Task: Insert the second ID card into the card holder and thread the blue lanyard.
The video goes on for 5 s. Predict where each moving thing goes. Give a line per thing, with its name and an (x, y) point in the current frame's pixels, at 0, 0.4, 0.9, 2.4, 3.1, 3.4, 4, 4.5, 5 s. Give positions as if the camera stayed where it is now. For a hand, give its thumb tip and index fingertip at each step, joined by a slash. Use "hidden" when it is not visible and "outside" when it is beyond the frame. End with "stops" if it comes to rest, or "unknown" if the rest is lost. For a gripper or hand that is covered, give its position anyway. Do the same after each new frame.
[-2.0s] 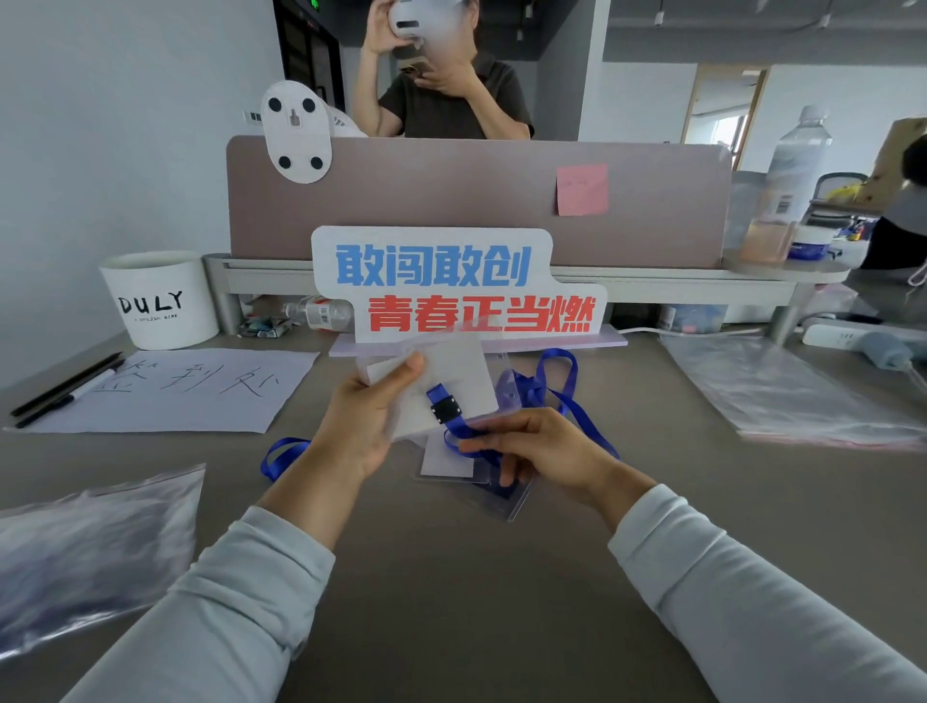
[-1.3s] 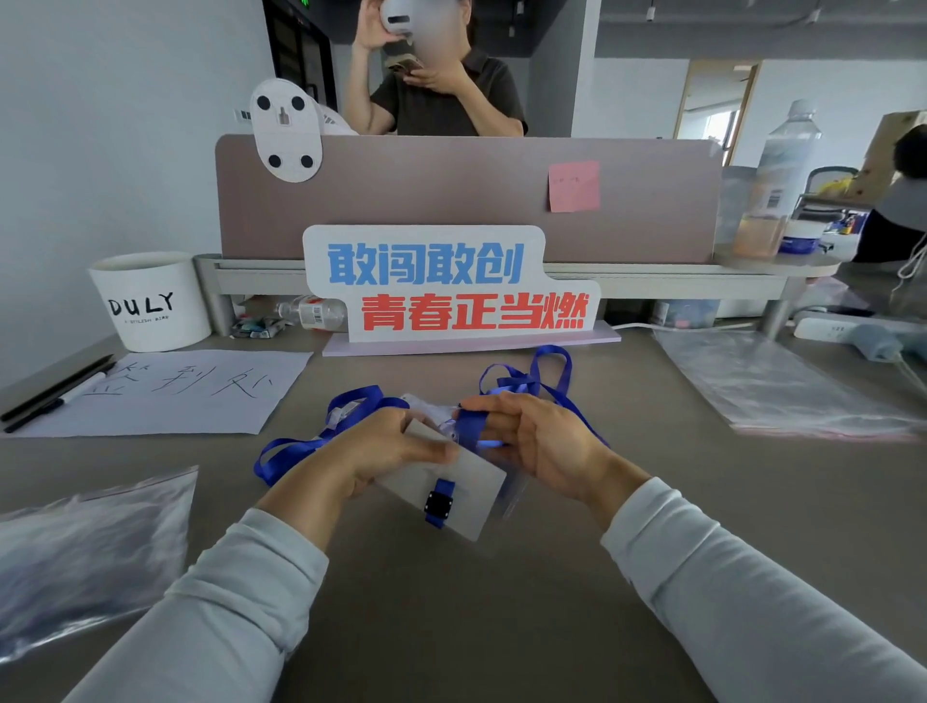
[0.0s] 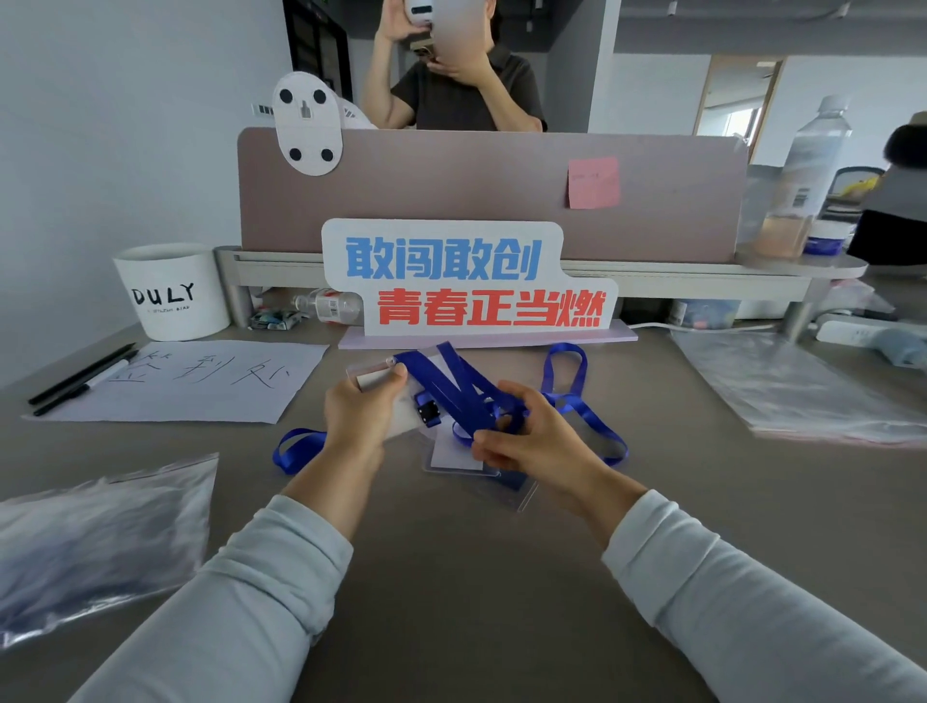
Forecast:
white ID card holder with blue lanyard: (423, 391) (424, 390) (397, 386) (365, 376) (464, 396) (463, 391) (445, 376) (457, 373) (439, 376)
left hand: (401, 363)/(397, 369) (416, 359)/(411, 371) (380, 355)/(374, 358) (346, 356)/(346, 366) (458, 373)/(458, 361) (450, 369)/(447, 356) (426, 345)/(421, 357) (452, 351)/(442, 354) (431, 354)/(433, 349)
right hand: (472, 437)/(491, 382) (491, 404)/(484, 419) (488, 405)/(478, 407) (483, 418)/(504, 401) (461, 404)/(481, 405) (482, 394)/(469, 409) (467, 413)/(466, 449) (469, 410)/(473, 448) (453, 446)/(466, 447)

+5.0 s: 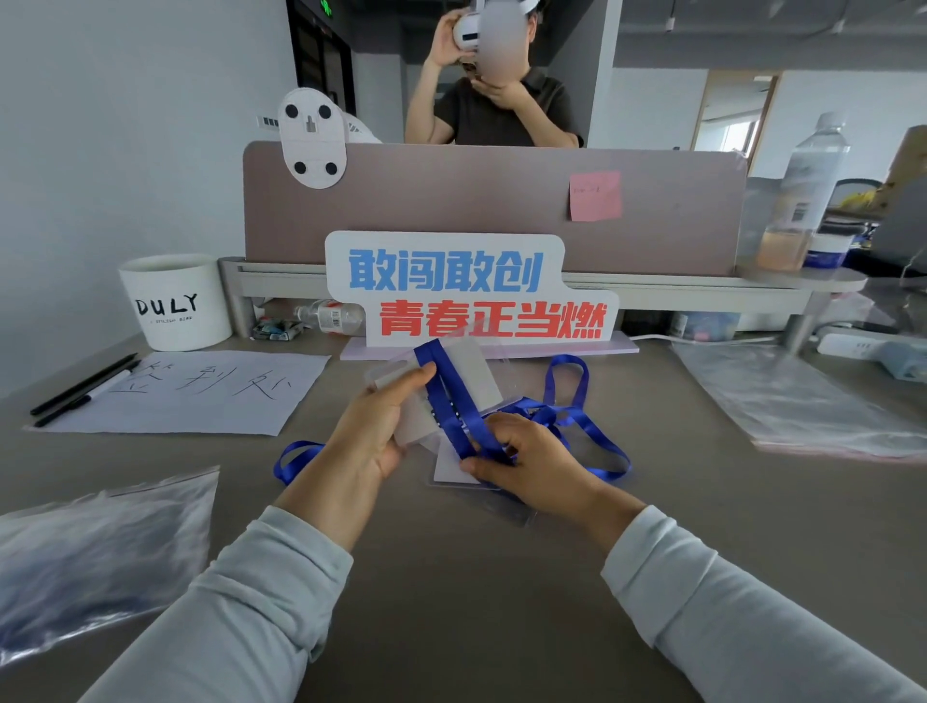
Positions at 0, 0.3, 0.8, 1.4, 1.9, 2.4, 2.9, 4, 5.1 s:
white ID card holder with blue lanyard: (442, 388) (439, 384) (429, 382) (435, 386) (451, 462) (463, 482) (459, 441) (443, 401) (512, 386)
left hand: (434, 367)/(436, 362) (430, 363)/(427, 357) (421, 361)/(418, 365) (426, 364)/(429, 362) (456, 440)/(454, 425) (469, 460)/(467, 446) (462, 408)/(450, 416) (429, 382)/(423, 389) (497, 375)/(499, 383)
right hand: (455, 460)/(469, 461) (474, 442)/(475, 434) (460, 460)/(464, 449) (492, 424)/(454, 440) (518, 410)/(475, 421) (545, 383)/(492, 390) (515, 384)/(482, 382) (467, 436)/(460, 428) (537, 401)/(535, 428)

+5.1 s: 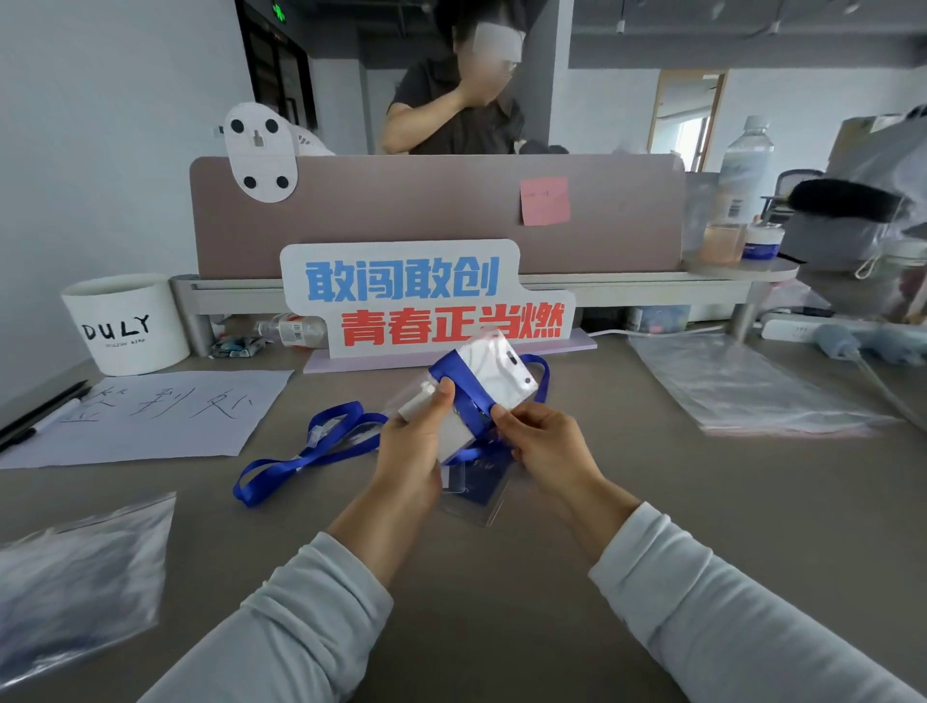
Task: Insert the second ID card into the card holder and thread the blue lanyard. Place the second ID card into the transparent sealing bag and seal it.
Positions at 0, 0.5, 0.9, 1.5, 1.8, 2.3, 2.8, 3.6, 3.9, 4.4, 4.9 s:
white ID card holder with blue lanyard: (468, 391) (628, 384) (786, 406) (863, 416) (832, 445) (841, 469) (807, 446) (757, 428) (765, 418) (758, 417) (756, 417)
transparent zip bag: (742, 384) (742, 384) (742, 384) (740, 378) (754, 383) (762, 390) (759, 401) (743, 411) stops
left hand: (453, 381)/(455, 389) (611, 363)/(601, 374) (668, 364)/(684, 376) (783, 421)/(775, 419) (747, 408)/(761, 394) (744, 426)/(750, 423) (758, 458)/(778, 431) (719, 463)/(743, 435) (700, 451)/(700, 446) (703, 452)/(702, 447) (710, 452)/(707, 453)
right hand: (493, 404)/(491, 431) (656, 397)/(659, 408) (825, 417)/(822, 417) (908, 433)/(906, 424) (885, 440)/(898, 431) (871, 447)/(869, 445) (861, 439)/(847, 439) (786, 446)/(781, 443) (784, 457)/(790, 450) (723, 443)/(726, 459) (729, 444)/(730, 458)

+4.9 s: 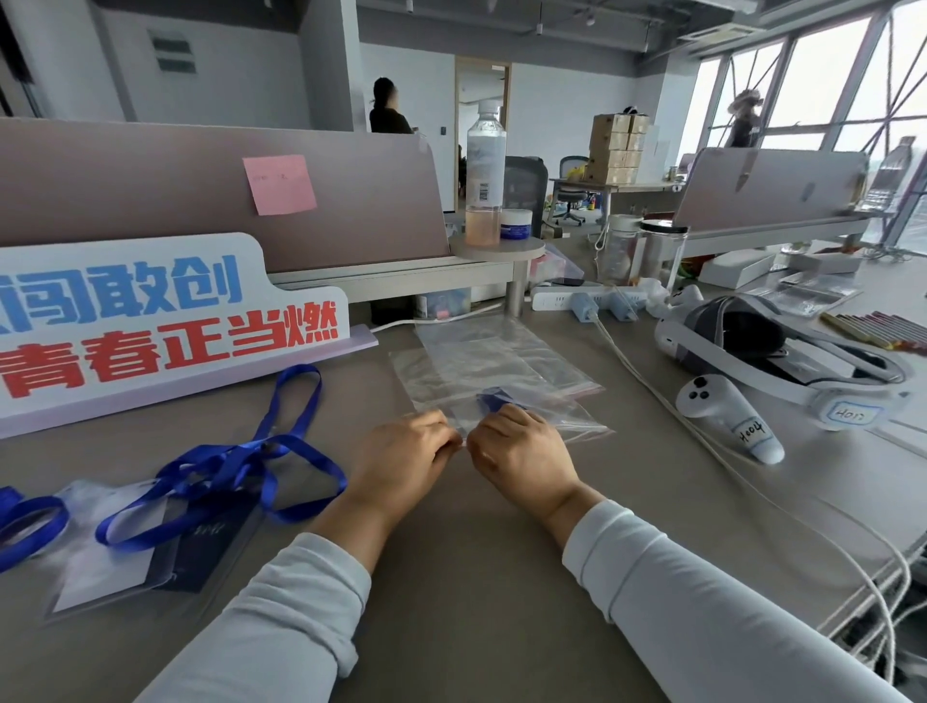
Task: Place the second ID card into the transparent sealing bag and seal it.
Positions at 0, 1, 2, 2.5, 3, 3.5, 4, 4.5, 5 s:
white ID card holder with blue lanyard: (495, 403) (483, 410) (473, 413) (472, 418) (467, 419) (460, 420) (458, 418) (456, 418) (476, 419)
left hand: (458, 448)/(458, 448) (458, 444)/(462, 432) (454, 432)/(453, 444) (457, 431)/(450, 440) (455, 429)/(452, 443) (446, 425)/(442, 436) (431, 428)/(433, 433) (432, 420)/(431, 429) (425, 454)/(423, 429)
right hand: (476, 435)/(479, 448) (490, 426)/(490, 436) (489, 423)/(493, 429) (501, 423)/(503, 432) (506, 423)/(505, 433) (520, 425)/(515, 433) (526, 421)/(521, 433) (538, 425)/(533, 427) (576, 415)/(573, 405)

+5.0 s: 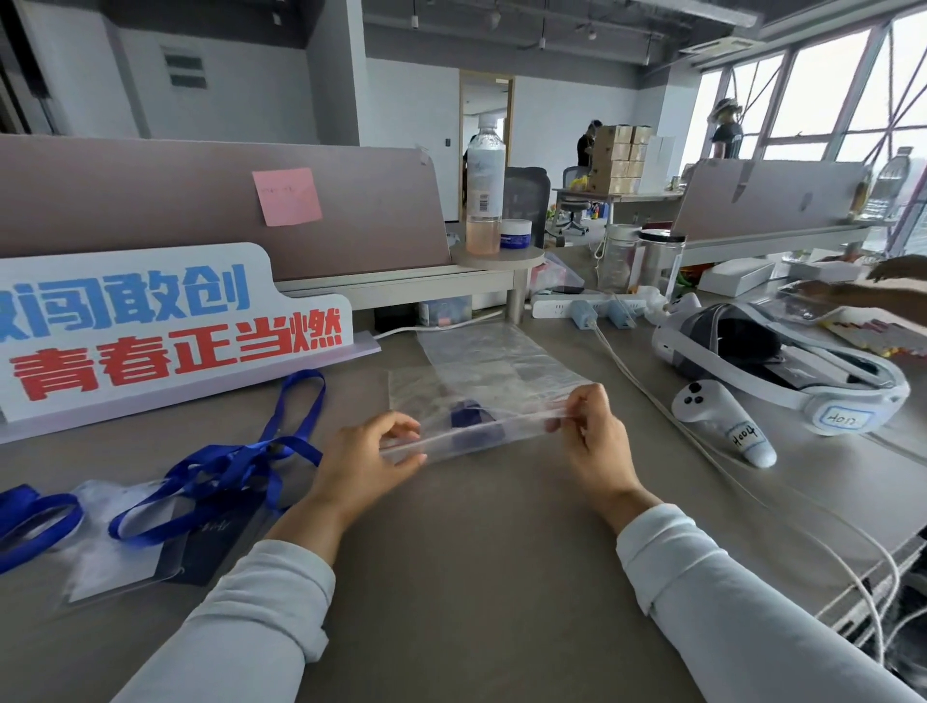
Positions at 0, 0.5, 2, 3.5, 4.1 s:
white ID card holder with blue lanyard: (474, 422) (468, 455) (490, 459) (57, 500) outside
transparent zip bag: (478, 413) (472, 427) (483, 445) (126, 464) outside
left hand: (424, 455)/(423, 431) (394, 390)/(402, 394) (422, 437)/(425, 405) outside unknown
right hand: (571, 418)/(568, 408) (531, 429)/(523, 431) (558, 438)/(543, 434) (126, 437)/(118, 431) outside

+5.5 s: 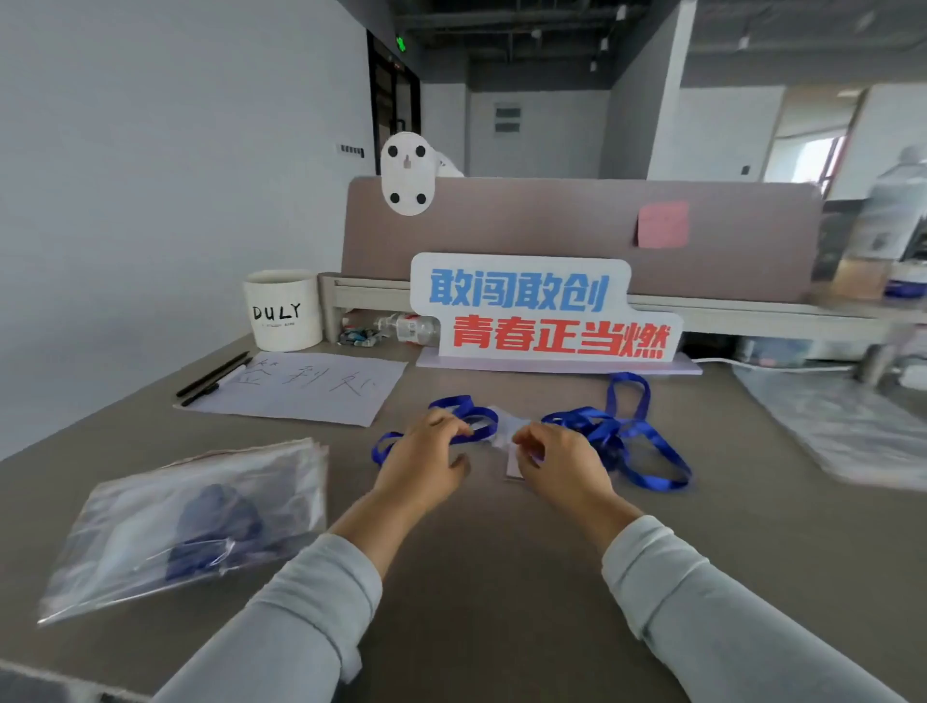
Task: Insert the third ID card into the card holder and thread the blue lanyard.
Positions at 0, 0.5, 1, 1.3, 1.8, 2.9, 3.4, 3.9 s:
clear card holder with white card: (514, 452) (536, 457) (542, 459) (535, 449) (528, 442) (533, 412) (574, 404) (557, 411)
dark ID badge with blue lanyard: (605, 435) (609, 447) (608, 447) (624, 464) (620, 476) (642, 487) (655, 490) (629, 481)
left hand: (470, 450)/(471, 418) (569, 485)/(551, 419) (576, 482)/(556, 438) (560, 485)/(533, 432) (546, 477)/(526, 429) (525, 412)/(522, 388) (557, 417)/(556, 382) (538, 398)/(537, 374)
right hand: (519, 445)/(512, 437) (598, 465)/(596, 450) (597, 444)/(603, 401) (615, 425)/(647, 463) (614, 438)/(613, 433) (637, 402)/(647, 409) (684, 375)/(680, 366) (607, 392)/(592, 374)

